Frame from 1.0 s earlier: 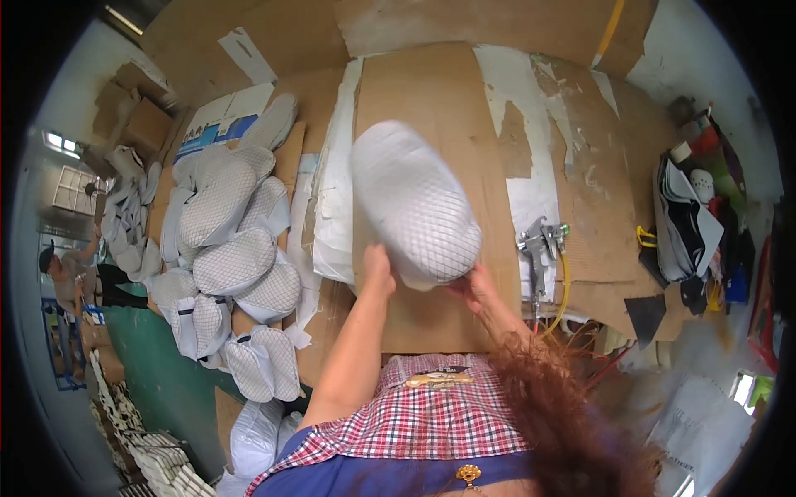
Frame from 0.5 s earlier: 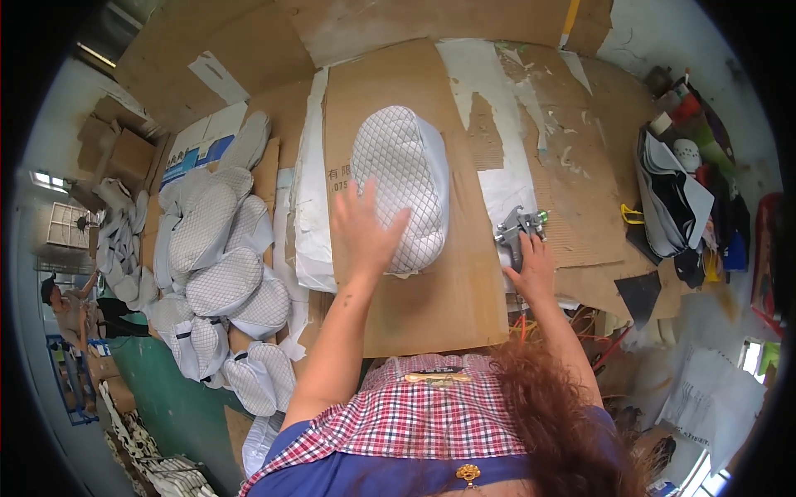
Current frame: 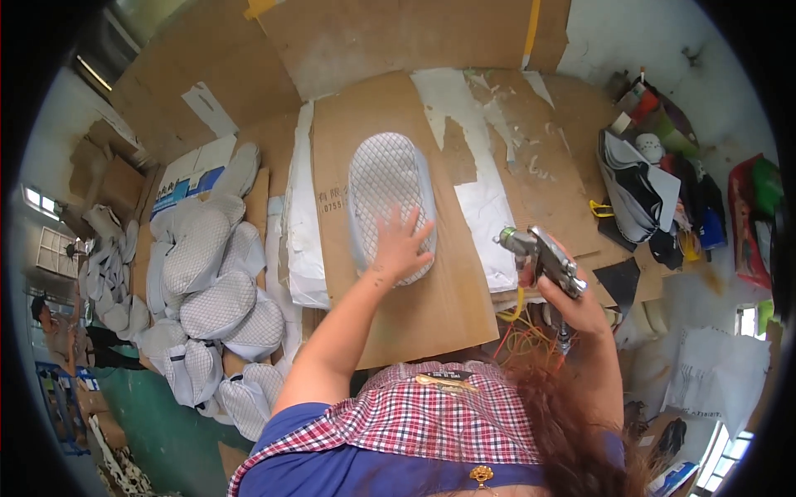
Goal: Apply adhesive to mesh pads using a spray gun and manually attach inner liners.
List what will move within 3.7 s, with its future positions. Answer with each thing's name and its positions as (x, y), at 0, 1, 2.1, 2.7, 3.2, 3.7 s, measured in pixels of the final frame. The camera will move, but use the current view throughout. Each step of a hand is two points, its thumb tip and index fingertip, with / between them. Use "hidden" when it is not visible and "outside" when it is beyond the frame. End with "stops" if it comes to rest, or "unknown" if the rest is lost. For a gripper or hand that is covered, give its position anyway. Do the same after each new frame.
white quilted mesh pad: (391, 206) (371, 225) (371, 225) (381, 219) (390, 216) (406, 154)
metal spray gun with yellow hose: (545, 257) (491, 418) (524, 455) (622, 356) (613, 280) (510, 230)
left hand: (431, 256)/(430, 222) (402, 328)/(405, 312) (334, 336)/(335, 332) (391, 265)/(390, 264) (376, 248)/(375, 249) (347, 160)/(348, 158)
right hand: (535, 283)/(538, 237) (486, 429)/(507, 369) (514, 471)/(548, 410) (598, 382)/(616, 313) (593, 303)/(596, 248) (434, 221)/(424, 212)

